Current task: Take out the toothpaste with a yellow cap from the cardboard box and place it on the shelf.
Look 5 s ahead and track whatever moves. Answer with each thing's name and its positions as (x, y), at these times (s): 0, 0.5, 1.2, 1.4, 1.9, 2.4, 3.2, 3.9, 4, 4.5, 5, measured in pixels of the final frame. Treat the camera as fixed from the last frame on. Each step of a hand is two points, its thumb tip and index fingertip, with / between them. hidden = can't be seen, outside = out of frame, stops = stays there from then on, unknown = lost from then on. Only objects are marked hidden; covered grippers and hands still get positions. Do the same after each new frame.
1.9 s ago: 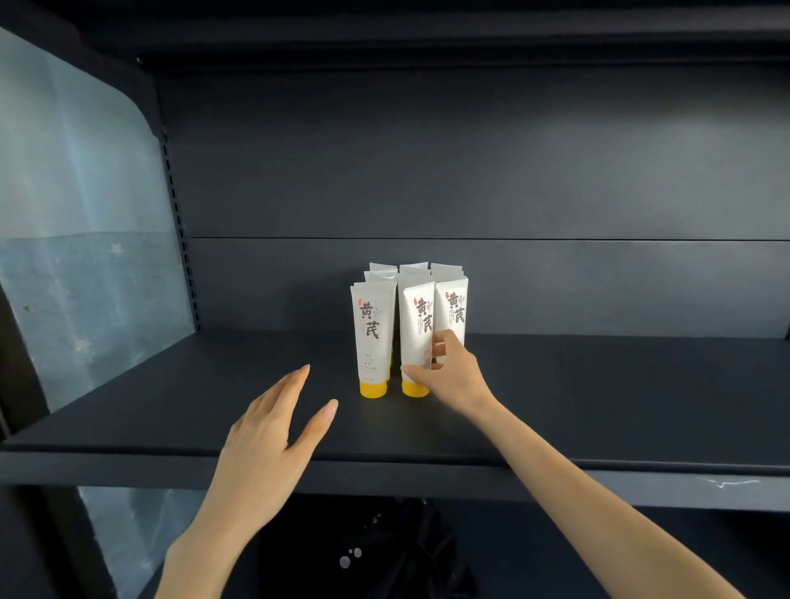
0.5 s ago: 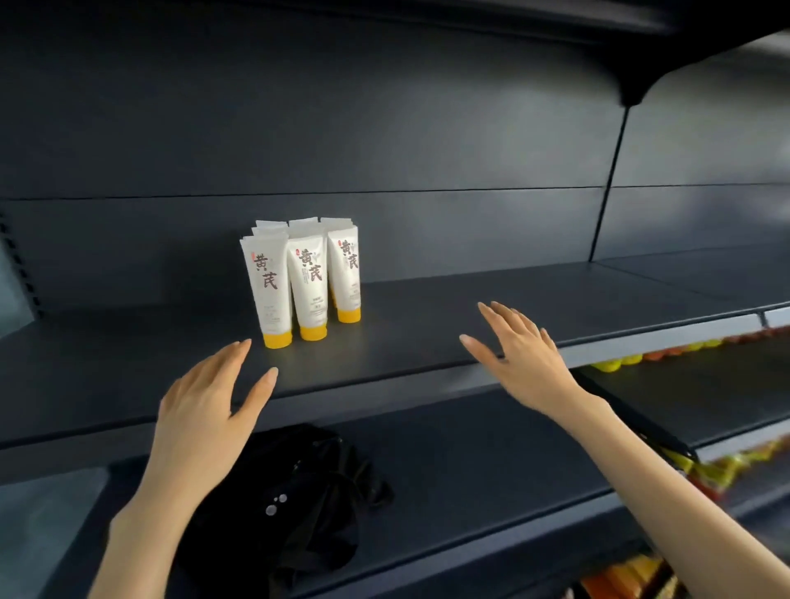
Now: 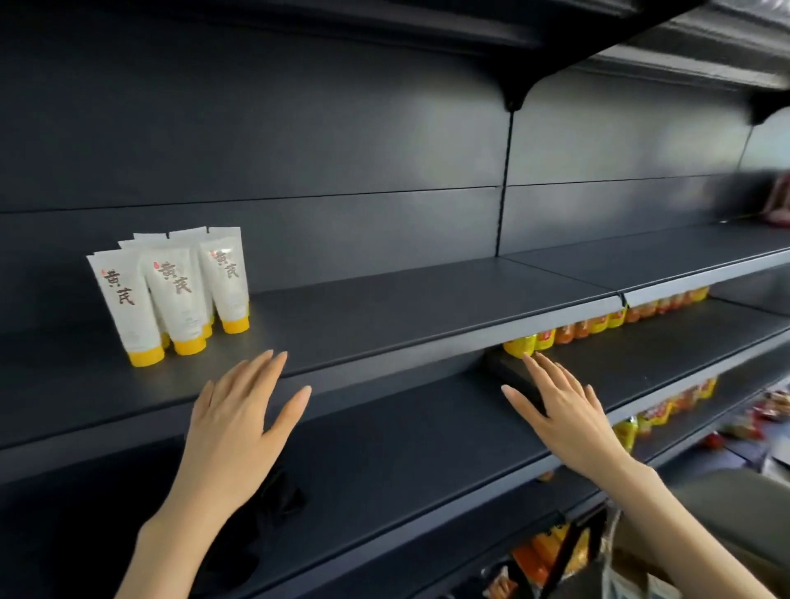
white tube with yellow cap: hidden hidden outside outside outside outside outside outside outside (613, 591) (615, 597)
left hand: (304, 392)/(283, 355) (551, 443)/(510, 395) (597, 503)/(581, 471) (600, 515)/(585, 490) (627, 572)/(613, 550) (635, 584)/(622, 563) (633, 583)/(629, 570) outside/(655, 591) outside/(653, 593) (642, 596)/(635, 586) outside/(637, 592)
right hand: (508, 389)/(524, 346) (699, 466)/(708, 428) outside outside outside outside outside outside/(651, 595) outside/(649, 597) outside outside

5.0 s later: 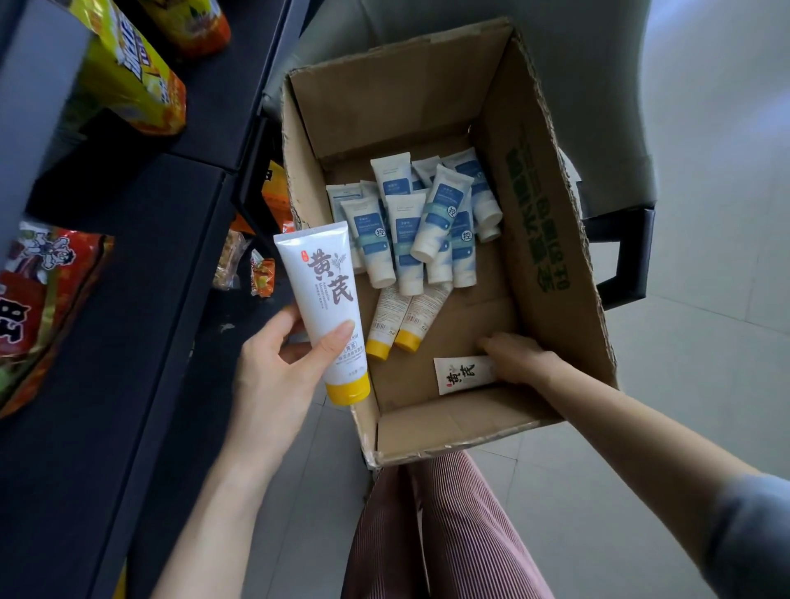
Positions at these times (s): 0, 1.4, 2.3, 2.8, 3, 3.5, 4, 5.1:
white tube with yellow cap: (325, 311) outside hidden hidden hidden hidden hidden hidden
white tube with yellow cap: (475, 372) (237, 356) hidden hidden hidden hidden hidden hidden
left hand: (359, 329)/(342, 303) outside unknown
right hand: (493, 365)/(481, 348) (257, 383)/(261, 323) unknown

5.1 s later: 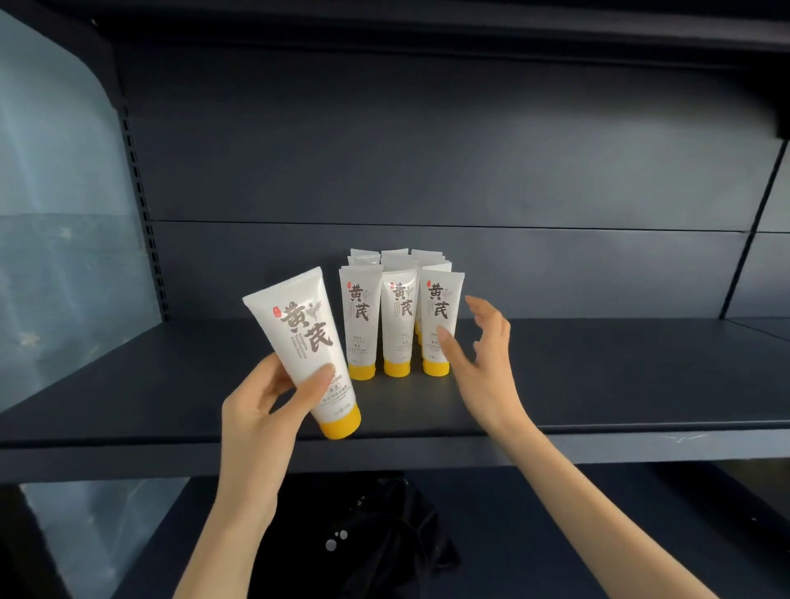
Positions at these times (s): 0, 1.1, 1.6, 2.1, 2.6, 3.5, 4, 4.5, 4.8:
white tube with yellow cap: (307, 352) (384, 347) (363, 336) (362, 333) (362, 333) hidden hidden hidden hidden
left hand: (330, 372)/(321, 345) (304, 408)/(280, 361) (267, 471)/(255, 389) (301, 460)/(291, 389) (456, 446)/(413, 381) outside outside outside outside
right hand: (439, 330)/(460, 294) (369, 382)/(385, 342) (350, 363)/(375, 335) (371, 357)/(389, 342) (561, 417)/(564, 353) outside outside outside outside

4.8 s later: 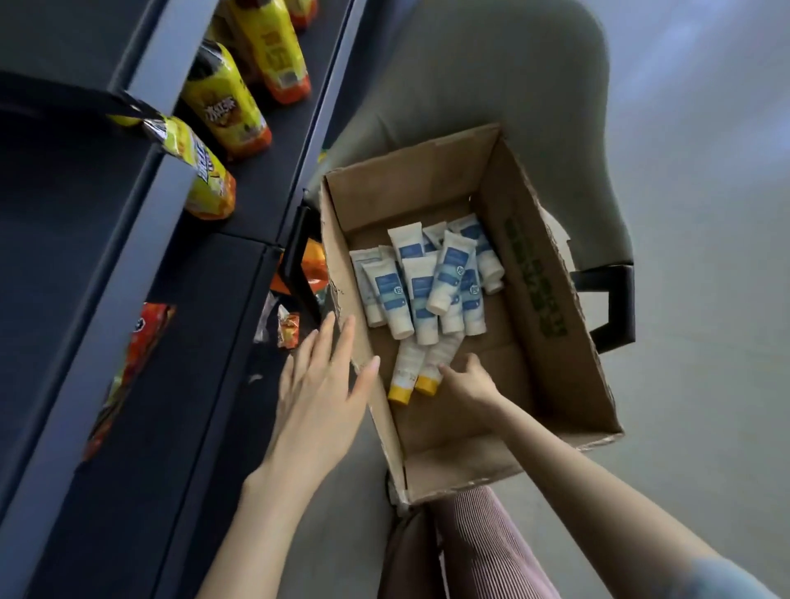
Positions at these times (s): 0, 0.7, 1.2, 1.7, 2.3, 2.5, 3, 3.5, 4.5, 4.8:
white tube with yellow cap: (437, 363) (449, 361) (454, 324) (380, 333) (307, 353) (307, 354) (283, 351) (272, 400) hidden hidden
white tube with yellow cap: (406, 369) (406, 369) (406, 369) (406, 369) (406, 369) (406, 370) (408, 369) (428, 389) hidden hidden
left hand: (373, 353)/(347, 300) (387, 354)/(364, 307) (441, 350)/(436, 313) (385, 335)/(380, 311) (314, 350)/(307, 332) (313, 352)/(310, 337) (289, 347)/(285, 333) (275, 396)/(272, 378) unknown
right hand: (440, 361)/(470, 351) (435, 367)/(449, 376) (454, 370)/(480, 351) (398, 385)/(392, 377) (415, 371)/(436, 365) (398, 368)/(418, 369) (391, 378)/(430, 359) (419, 413)/(439, 363) unknown

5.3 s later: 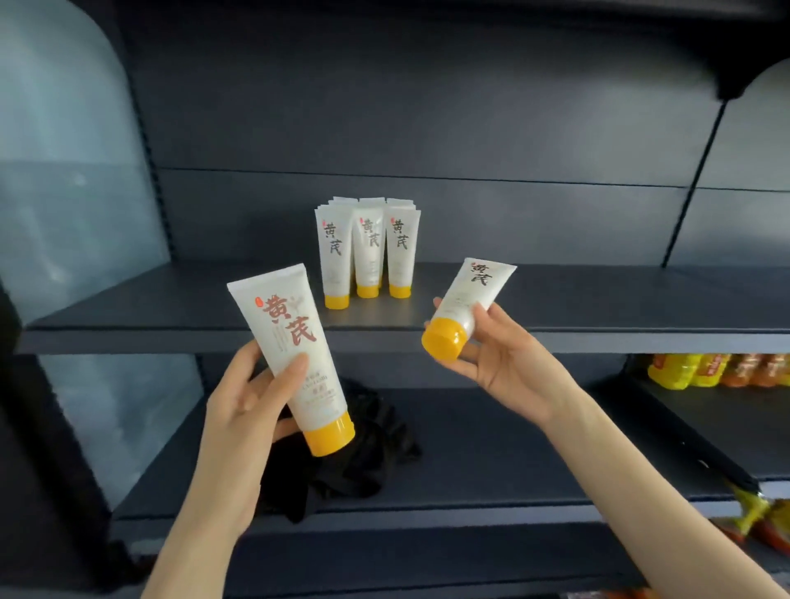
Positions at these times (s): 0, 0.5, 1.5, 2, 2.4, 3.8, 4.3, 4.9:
white tube with yellow cap: (295, 358) (288, 306) (307, 256) (364, 242) (414, 251) (404, 258) stops
white tube with yellow cap: (469, 308) (406, 247) (369, 257) stops
left hand: (299, 367)/(297, 327) (296, 312)/(286, 277) (314, 262)/(303, 235) (377, 246)/(369, 231) (419, 264)/(414, 241) (302, 319)/(293, 289) (351, 330)/(332, 305) (533, 363)/(493, 353)
right hand: (472, 307)/(445, 291) (394, 268)/(397, 235) (371, 278)/(372, 263) (397, 262)/(396, 235) (407, 296)/(414, 259) (393, 281)/(413, 266) (480, 308)/(498, 279) (742, 418)/(764, 369)

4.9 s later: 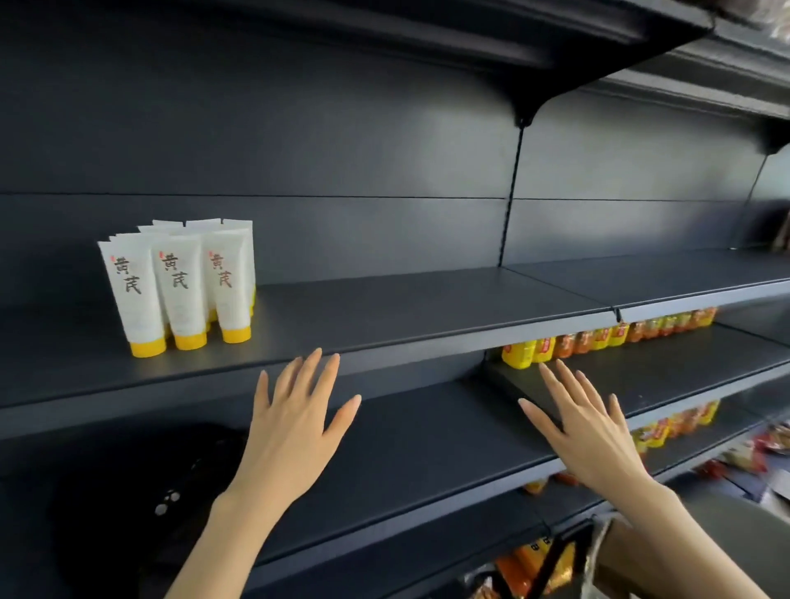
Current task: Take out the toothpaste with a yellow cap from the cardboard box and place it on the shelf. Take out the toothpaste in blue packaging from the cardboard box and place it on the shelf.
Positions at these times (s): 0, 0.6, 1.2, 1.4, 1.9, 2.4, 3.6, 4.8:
blue and white tube: hidden outside outside outside outside outside (600, 559) (590, 556)
left hand: (352, 389)/(326, 380) (553, 462)/(516, 421) (596, 539)/(581, 509) (606, 559)/(595, 532) (626, 574)/(613, 551) (621, 585)/(608, 562) (606, 561)/(604, 558) (603, 563)/(589, 560)
right hand: (528, 404)/(545, 356) (730, 523)/(739, 486) outside outside outside outside outside outside

